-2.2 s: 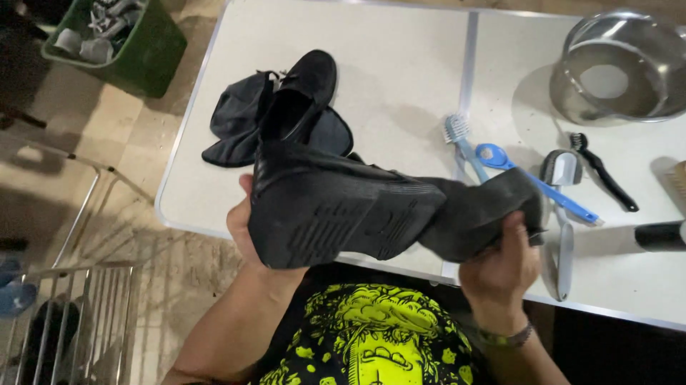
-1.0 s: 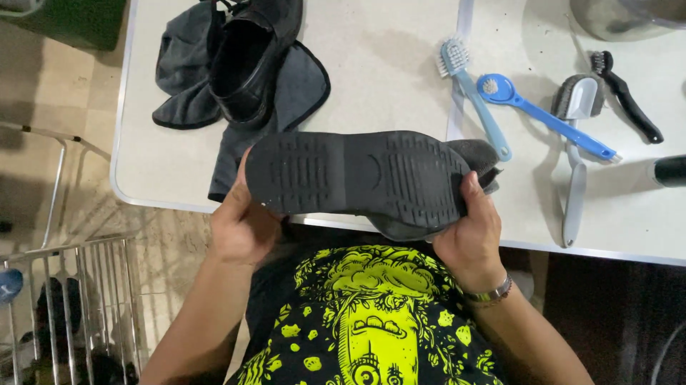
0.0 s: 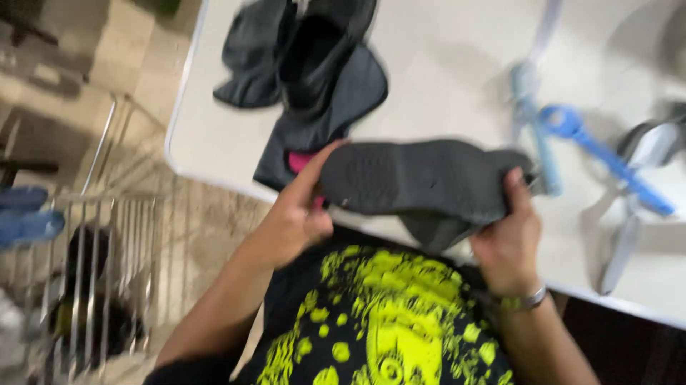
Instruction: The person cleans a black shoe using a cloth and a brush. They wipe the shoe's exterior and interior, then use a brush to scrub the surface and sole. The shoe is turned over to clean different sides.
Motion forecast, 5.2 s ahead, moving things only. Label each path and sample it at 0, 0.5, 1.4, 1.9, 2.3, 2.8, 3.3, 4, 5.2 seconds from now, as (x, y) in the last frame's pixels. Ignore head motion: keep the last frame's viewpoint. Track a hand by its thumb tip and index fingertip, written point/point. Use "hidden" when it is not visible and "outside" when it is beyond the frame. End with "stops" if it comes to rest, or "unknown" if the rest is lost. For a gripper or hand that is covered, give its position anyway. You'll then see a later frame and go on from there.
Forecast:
black tassel loafer: (413, 180) (420, 218) (391, 198) (360, 266) (354, 270) (385, 202) (421, 155) (354, 154) (361, 198)
grey cleaning cloth: (450, 225) (492, 174) (551, 148) (415, 160) (423, 172) (431, 195) (401, 231) (465, 186) (453, 199)
left hand: (330, 219)/(338, 147) (387, 290)/(385, 181) (364, 181)/(396, 192) (396, 195)/(416, 200) (385, 183)/(418, 182) (388, 169)/(395, 166) (394, 172)/(411, 181) (345, 143)/(390, 135) (313, 207)/(319, 208)
right hand: (511, 174)/(500, 166) (486, 170)/(473, 174) (536, 166)/(550, 146) (439, 186)/(410, 169) (435, 215)/(411, 196) (419, 254)/(390, 250) (410, 283)/(379, 260) (476, 179)/(504, 135) (613, 229)/(650, 227)

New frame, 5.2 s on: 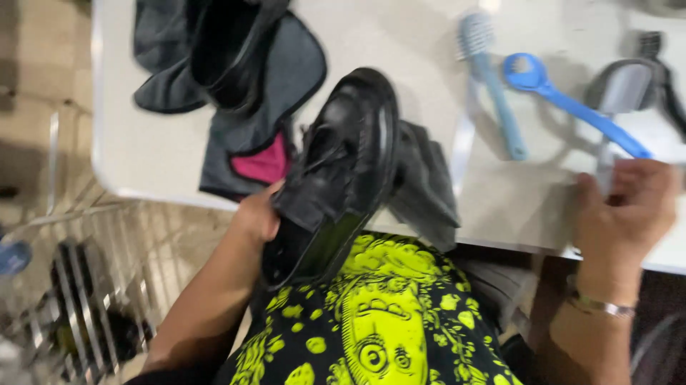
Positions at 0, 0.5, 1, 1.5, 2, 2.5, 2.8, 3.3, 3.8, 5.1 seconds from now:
black tassel loafer: (332, 176) (332, 167) (332, 164) (331, 151) (332, 154) (341, 136) (340, 140) (346, 154) (347, 148) (351, 150)
grey long-handled brush: (609, 139) (679, 102) outside outside outside (480, 159) (469, 169) (433, 167) (379, 220) (364, 197)
bright blue round-headed brush: (577, 107) (604, 102) (635, 84) (651, 81) (604, 64) stops
left hand: (283, 195)/(291, 194) (292, 192)/(322, 124) (303, 188)/(319, 118) (314, 158)/(305, 108) (302, 160)/(285, 142) (355, 209)/(338, 176) (336, 196)/(331, 173) (316, 203)/(338, 165) (315, 200)/(344, 181) (318, 194)/(342, 183)
right hand: (584, 175)/(619, 168) (633, 177)/(646, 157) outside outside outside (485, 180)/(468, 149) (481, 171)/(460, 160) (425, 173)/(434, 187) (422, 229)/(433, 233) (393, 192)/(398, 204)

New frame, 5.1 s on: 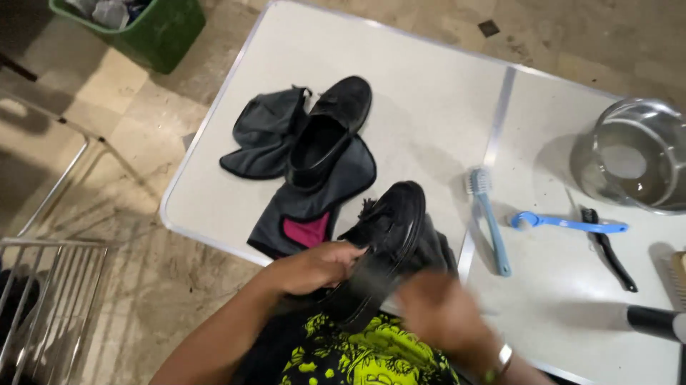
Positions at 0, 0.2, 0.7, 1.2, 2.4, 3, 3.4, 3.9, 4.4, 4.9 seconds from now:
grey long-handled brush: (391, 283) (423, 251) (411, 263) (391, 281) (377, 314) (377, 314) (413, 270) (381, 307) (371, 326) (375, 318)
left hand: (346, 274)/(366, 269) (348, 279)/(368, 270) (345, 276)/(360, 272) (348, 272)/(370, 257) (352, 268)/(370, 250) (352, 269)/(370, 251) (348, 272)/(370, 265) (349, 269)/(364, 250) stops
right hand: (413, 285)/(415, 297) (417, 275)/(421, 294) (405, 288)/(407, 299) (399, 294)/(400, 312) (397, 304)/(398, 320) (396, 307)/(401, 323) (410, 290)/(413, 308) (394, 307)/(404, 323) (385, 318)/(396, 336) (395, 301)/(400, 321)

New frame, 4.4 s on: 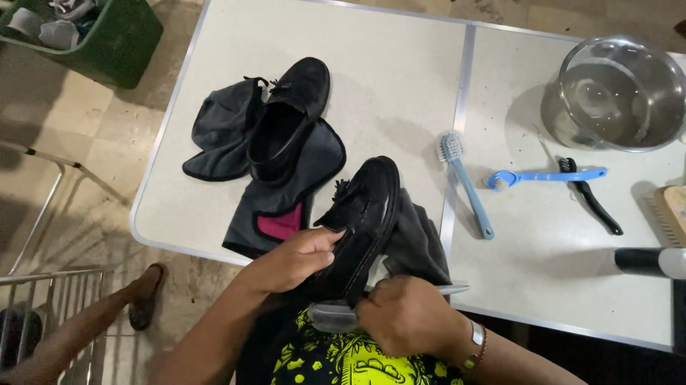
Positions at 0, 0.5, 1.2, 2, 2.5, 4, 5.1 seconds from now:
black tassel loafer: (356, 225) (358, 228) (357, 222) (358, 225) (354, 226) (383, 234) (403, 216)
grey long-handled brush: (354, 313) (359, 304) (384, 251) (377, 261) (359, 304) (520, 211) (442, 229)
left hand: (332, 256)/(345, 233) (332, 255)/(346, 232) (332, 256)/(349, 244) (329, 257)/(344, 239) (328, 257)/(349, 235) (371, 264)/(375, 279) (313, 212)/(415, 199)
right hand: (367, 303)/(381, 319) (377, 284)/(384, 304) (390, 269)/(393, 288) (381, 275)/(386, 294) (371, 301)/(384, 312) (497, 233)/(505, 224) (510, 208)/(485, 212)

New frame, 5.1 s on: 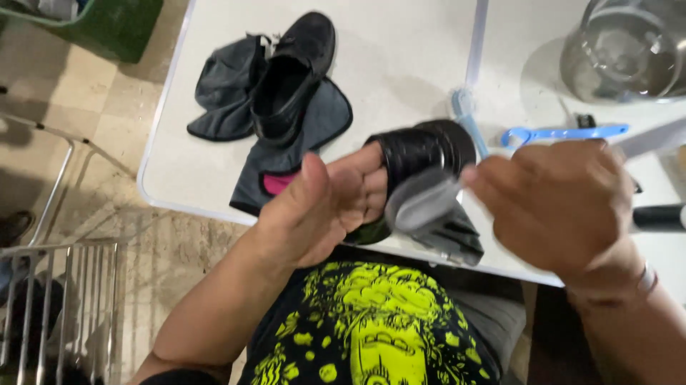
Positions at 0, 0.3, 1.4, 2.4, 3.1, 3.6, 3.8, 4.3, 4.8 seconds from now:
black tassel loafer: (413, 166) (394, 163) (366, 158) (364, 204) (362, 214) (363, 208) (364, 203) (362, 216) (360, 218)
grey long-handled brush: (456, 187) (437, 185) (412, 172) (424, 174) (394, 183) (380, 217) (374, 220) (396, 185) (389, 196)
left hand: (308, 158)/(426, 150) (271, 116)/(404, 127) (367, 158)/(363, 100) (366, 173)/(368, 128) (370, 177)/(373, 136) stops
right hand: (534, 162)/(505, 167) (460, 159)/(448, 169) (428, 169)/(408, 171) (427, 169)/(426, 168) (405, 178)/(388, 180) (396, 202)/(377, 206) (392, 205)/(377, 206) (404, 183)/(399, 190) (400, 189)/(397, 200)

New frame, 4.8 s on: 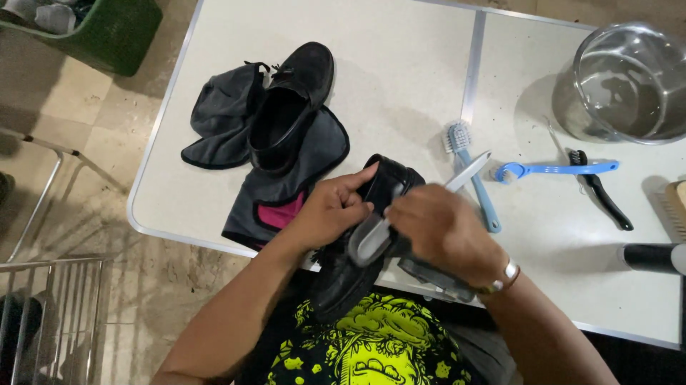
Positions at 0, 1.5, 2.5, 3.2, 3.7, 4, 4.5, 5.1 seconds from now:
black tassel loafer: (356, 244) (381, 216) (375, 213) (378, 235) (386, 234) (384, 237) (387, 240) (383, 234)
grey long-handled brush: (386, 227) (379, 247) (461, 197) (487, 201) (450, 264) (458, 254) (462, 255) (437, 273)
left hand: (366, 207)/(374, 167) (376, 208)/(383, 165) (378, 244)/(374, 160) (387, 258)/(389, 210) (393, 257)/(395, 210) (392, 247)/(397, 204) (388, 247)/(406, 221) (386, 252)/(389, 240)
right hand: (397, 220)/(393, 230) (405, 254)/(392, 232) (463, 209)/(468, 197) (492, 213)/(493, 204) (463, 265)/(457, 258) (467, 264)/(460, 252) (473, 267)/(459, 257) (453, 282)/(445, 272)

